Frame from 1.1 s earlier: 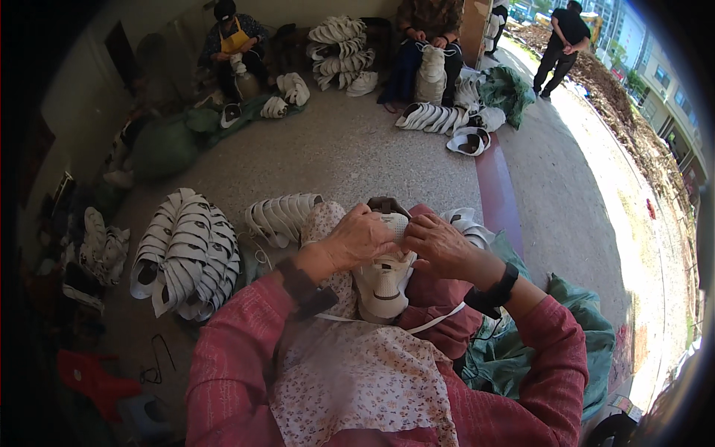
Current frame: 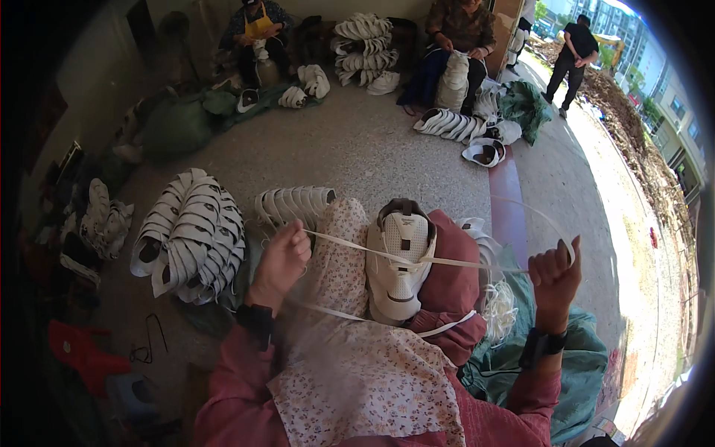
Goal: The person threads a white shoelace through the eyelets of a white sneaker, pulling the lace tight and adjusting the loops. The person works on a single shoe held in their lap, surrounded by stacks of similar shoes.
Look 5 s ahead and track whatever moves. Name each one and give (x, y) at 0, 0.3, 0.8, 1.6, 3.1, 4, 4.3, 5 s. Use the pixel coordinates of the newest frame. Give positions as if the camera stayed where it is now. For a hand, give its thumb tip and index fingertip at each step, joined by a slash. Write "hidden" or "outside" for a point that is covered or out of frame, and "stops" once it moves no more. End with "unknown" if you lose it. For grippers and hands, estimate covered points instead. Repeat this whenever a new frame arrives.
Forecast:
white shoelace: (411, 263) (405, 261) (382, 248) (347, 274) (387, 265) (419, 262) (415, 261) (418, 255)
left hand: (292, 226)/(302, 223) (209, 195)/(219, 190) (155, 142)/(173, 155) (248, 197)/(257, 206) (382, 260)/(386, 244) (402, 271)/(394, 259) (395, 266)/(385, 263) (403, 265)/(408, 255)
right hand: (569, 238)/(556, 268) (547, 292)/(547, 291) (418, 262)/(415, 259) (396, 272)/(396, 266) (399, 253)/(396, 250) (429, 213)/(423, 223) (480, 180)/(480, 186) (586, 221)/(583, 217)

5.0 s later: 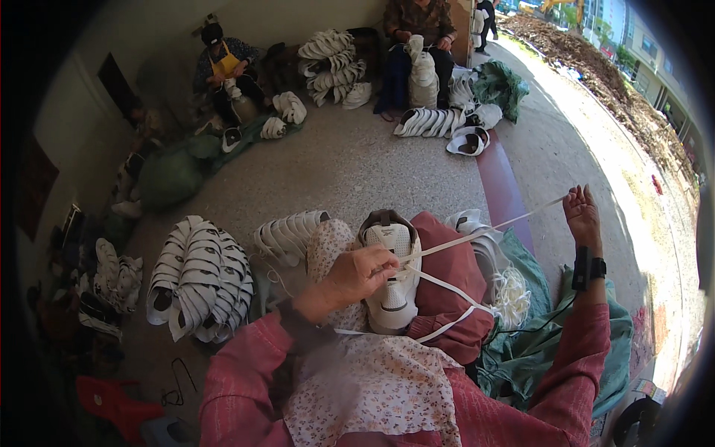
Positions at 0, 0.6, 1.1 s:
white shoelace: (411, 261) (435, 274) (419, 265)
left hand: (394, 275)/(397, 264) (413, 260)/(418, 248) (349, 235)/(336, 248)
right hand: (581, 189)/(577, 186) (649, 247)/(647, 247) (641, 238)/(638, 218)

